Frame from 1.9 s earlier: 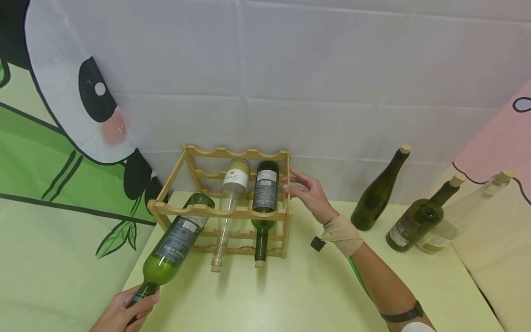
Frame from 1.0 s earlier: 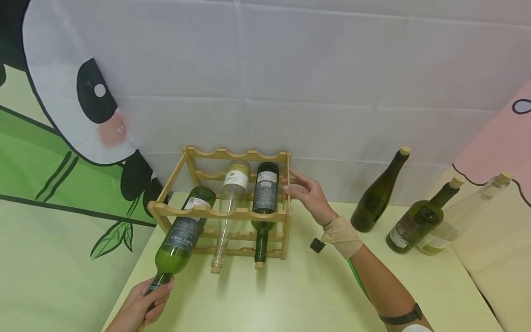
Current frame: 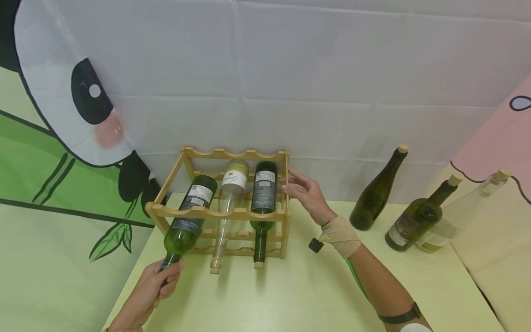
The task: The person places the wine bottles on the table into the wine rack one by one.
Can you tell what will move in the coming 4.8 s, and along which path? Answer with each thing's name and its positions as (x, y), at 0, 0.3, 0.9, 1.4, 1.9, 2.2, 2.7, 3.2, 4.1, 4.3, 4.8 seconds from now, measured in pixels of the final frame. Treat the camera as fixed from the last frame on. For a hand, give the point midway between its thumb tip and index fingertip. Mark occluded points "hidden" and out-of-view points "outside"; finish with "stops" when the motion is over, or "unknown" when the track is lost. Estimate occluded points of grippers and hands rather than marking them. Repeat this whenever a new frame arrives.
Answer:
green wine bottle with dark blue label: (187, 223) (188, 220) (191, 212) (193, 207) (195, 206) stops
left hand: (173, 267) (175, 263) (181, 252) (183, 246) (186, 240) (189, 239) (188, 244) (185, 245) (185, 240) (183, 239) (164, 242)
right hand: (279, 177) (279, 177) (279, 177) (279, 177) (279, 177) (279, 177) (279, 177) (279, 177) (279, 177) (280, 177) (299, 185)

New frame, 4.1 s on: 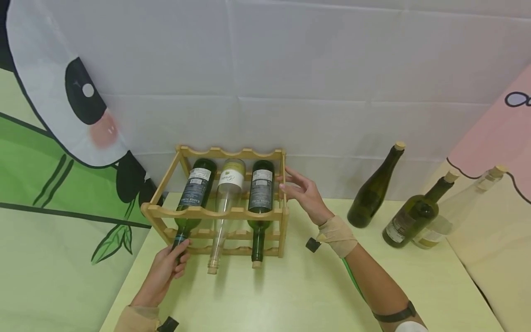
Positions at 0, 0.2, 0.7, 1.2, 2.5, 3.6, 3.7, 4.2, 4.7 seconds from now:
tapered dark wine bottle with white label: (374, 188) (374, 188) (374, 188) (374, 188) (374, 188) (373, 189) (372, 189) (366, 193) (362, 202)
left hand: (183, 240) (181, 239) (161, 242) (122, 241) (309, 209) (333, 218) (332, 218) (326, 220) (328, 221)
right hand: (276, 176) (277, 176) (296, 184) (330, 200) (364, 197) (354, 199) (354, 199) (351, 201) (349, 204)

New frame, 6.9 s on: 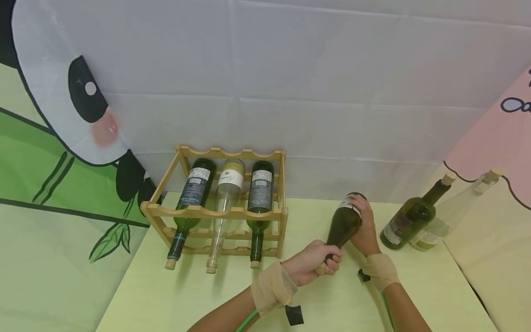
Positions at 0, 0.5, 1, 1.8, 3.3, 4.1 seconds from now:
tapered dark wine bottle with white label: (343, 228) (338, 226) (333, 224) (322, 214) (278, 203) (258, 201)
left hand: (334, 254) (330, 254) (322, 257) (313, 254) (273, 254) (260, 247)

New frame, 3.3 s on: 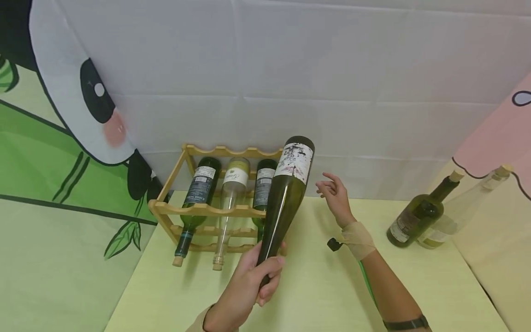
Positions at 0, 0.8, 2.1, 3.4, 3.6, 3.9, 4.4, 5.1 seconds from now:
tapered dark wine bottle with white label: (283, 201) (264, 199) (264, 200) (265, 189) (265, 187) stops
left hand: (279, 252) (266, 245) (267, 243) (268, 229) (268, 226) (267, 222) (268, 231) (267, 230)
right hand: (313, 177) (286, 170) (281, 172) stops

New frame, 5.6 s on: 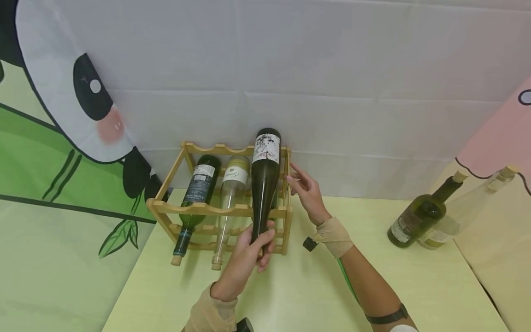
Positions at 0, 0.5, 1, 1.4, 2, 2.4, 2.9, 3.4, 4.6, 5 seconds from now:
green wine bottle with brown and cream label: (422, 215) (422, 215) (422, 215) (422, 215) (422, 215) (422, 215) (421, 216) (420, 214) (410, 212) (401, 215)
left hand: (267, 228) (250, 219) (233, 209) (250, 198) (339, 227) (349, 228) (343, 228) (335, 231) stops
right hand: (283, 171) (308, 185) (354, 201) (391, 212) (419, 216) (416, 216) (405, 217) (402, 215) (393, 213) (384, 216)

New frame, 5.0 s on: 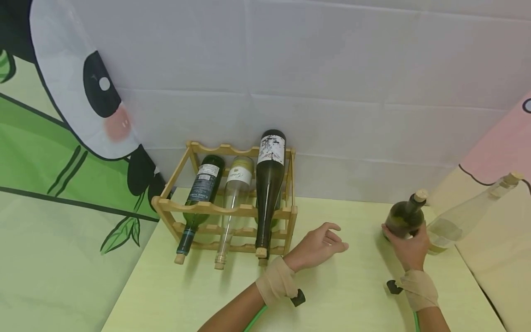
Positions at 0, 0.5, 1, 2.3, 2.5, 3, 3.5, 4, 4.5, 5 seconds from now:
green wine bottle with brown and cream label: (405, 219) (397, 223) (389, 227) (371, 234) (370, 234) (371, 233) (373, 234) (377, 230) (376, 212) (362, 192)
left hand: (337, 236) (339, 236) (341, 236) (350, 258) (344, 261) (344, 263) (345, 264) (346, 265) (343, 253) (335, 238)
right hand: (387, 220) (383, 220) (380, 222) (368, 226) (367, 226) (367, 225) (373, 219) (397, 210) (382, 210) (371, 201)

